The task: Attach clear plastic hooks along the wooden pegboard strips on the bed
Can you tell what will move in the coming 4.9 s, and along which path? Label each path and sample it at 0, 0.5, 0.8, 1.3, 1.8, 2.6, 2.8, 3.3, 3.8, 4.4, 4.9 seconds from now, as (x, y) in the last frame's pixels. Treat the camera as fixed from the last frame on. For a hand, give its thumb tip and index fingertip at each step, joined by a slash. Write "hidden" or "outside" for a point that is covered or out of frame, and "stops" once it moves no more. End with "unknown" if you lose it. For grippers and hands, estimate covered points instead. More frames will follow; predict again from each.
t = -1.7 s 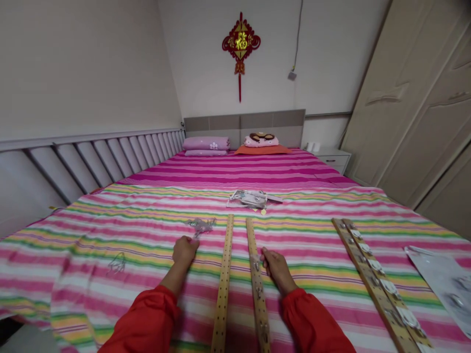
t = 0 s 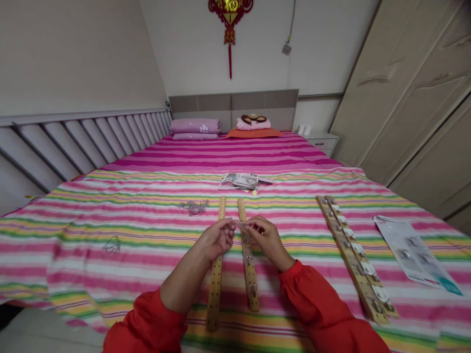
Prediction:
clear plastic adhesive hook: (238, 224) (246, 222) (245, 225) (251, 227) (249, 221) (249, 225) (252, 224) (251, 219) (245, 218) (245, 221) (244, 222)
left hand: (233, 220)/(234, 221) (246, 220)/(244, 219) (244, 222)/(241, 226) (252, 223)/(246, 227) (248, 219)/(245, 222) (246, 223)/(244, 224) (246, 220)/(248, 218) (245, 211)/(245, 208) (242, 217)/(241, 217) stops
right hand: (245, 225)/(242, 225) (250, 224)/(250, 225) (251, 226)/(251, 226) (253, 222)/(251, 223) (251, 217)/(253, 222) (253, 221)/(255, 221) (253, 222)/(253, 216) (251, 218)/(253, 221) (247, 219)/(250, 222) stops

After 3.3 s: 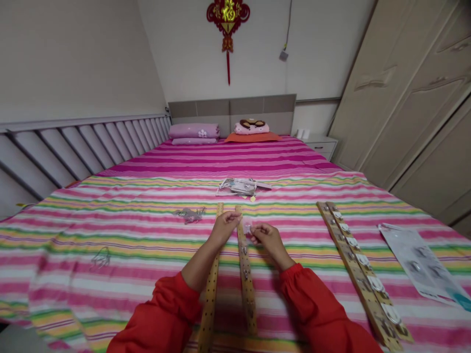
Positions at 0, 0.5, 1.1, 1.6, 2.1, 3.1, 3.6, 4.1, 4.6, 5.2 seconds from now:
clear plastic adhesive hook: hidden hidden hidden hidden hidden hidden (193, 215) (194, 214) (202, 210) (237, 215)
left hand: (242, 220)/(242, 217) (240, 226)/(238, 225) (238, 229)/(237, 228) (240, 228)/(237, 228) (237, 228)/(236, 228) (237, 218)/(235, 226) (191, 218)/(196, 216) (189, 213)/(190, 212) (202, 209)/(200, 209) (236, 213)/(232, 215)
right hand: (249, 228)/(251, 230) (245, 228)/(248, 231) (245, 230)/(248, 234) (244, 230)/(248, 232) (244, 233)/(249, 230) (243, 234)/(247, 230) (247, 232)/(246, 233) (247, 231)/(247, 233) (248, 228)/(249, 233) (245, 215)/(246, 221)

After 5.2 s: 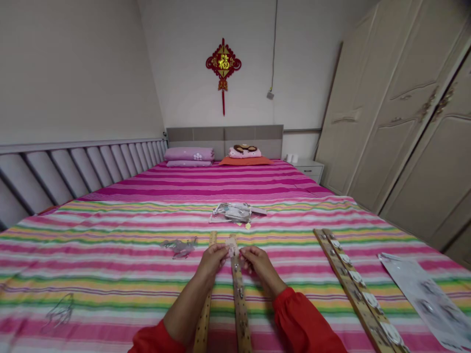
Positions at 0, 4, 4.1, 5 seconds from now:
clear plastic adhesive hook: hidden (193, 235) (195, 231) (185, 246)
left hand: (232, 245)/(227, 248) (195, 235)/(195, 240) (195, 231)/(195, 237) (182, 246)/(184, 244)

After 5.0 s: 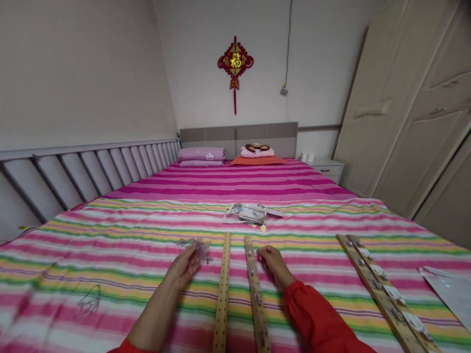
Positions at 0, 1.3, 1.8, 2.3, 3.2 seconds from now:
clear plastic adhesive hook: (200, 246) (195, 252) (217, 248) (245, 244) (251, 227)
left hand: (197, 246)/(199, 243) (195, 251)/(194, 250) (215, 245)/(213, 244) (246, 249)/(242, 251) (251, 228)/(246, 228)
right hand: (257, 248)/(261, 255) (214, 273)/(214, 280) (221, 261)/(226, 246) (247, 248)/(247, 253) (255, 230)/(258, 237)

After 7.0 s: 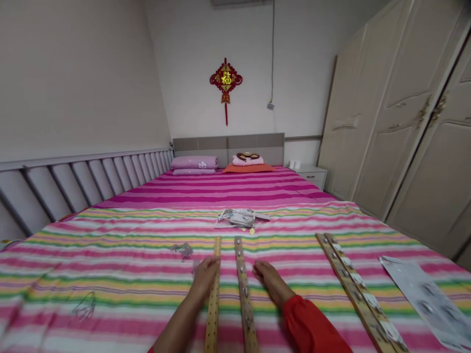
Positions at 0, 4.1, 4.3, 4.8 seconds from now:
bare wooden pegboard strip: (214, 294) (239, 310) stops
clear plastic adhesive hook: (197, 266) (192, 265) (197, 271) (203, 290)
left hand: (217, 263)/(217, 264) (198, 274)/(202, 272) (198, 276)/(199, 278) (196, 294)/(196, 291)

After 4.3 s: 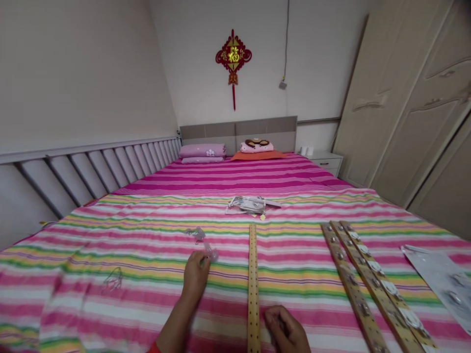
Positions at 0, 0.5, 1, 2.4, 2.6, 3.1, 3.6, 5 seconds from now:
clear plastic adhesive hook: (210, 253) (217, 269) (214, 278) (207, 281) (210, 281) (220, 288) (248, 322) (257, 283)
left hand: (211, 257)/(212, 259) (210, 272)/(210, 270) (210, 280)/(209, 276) (202, 283)/(201, 279) (205, 286)/(204, 280) (214, 295)/(213, 286) (244, 316)/(244, 306) (258, 282)/(252, 285)
right hand: (267, 312)/(266, 323) (267, 309)/(268, 319) (231, 291)/(228, 292) (225, 274)/(225, 283) (223, 277)/(229, 288) (231, 297)/(235, 294) (255, 330)/(260, 321) (262, 272)/(263, 278)

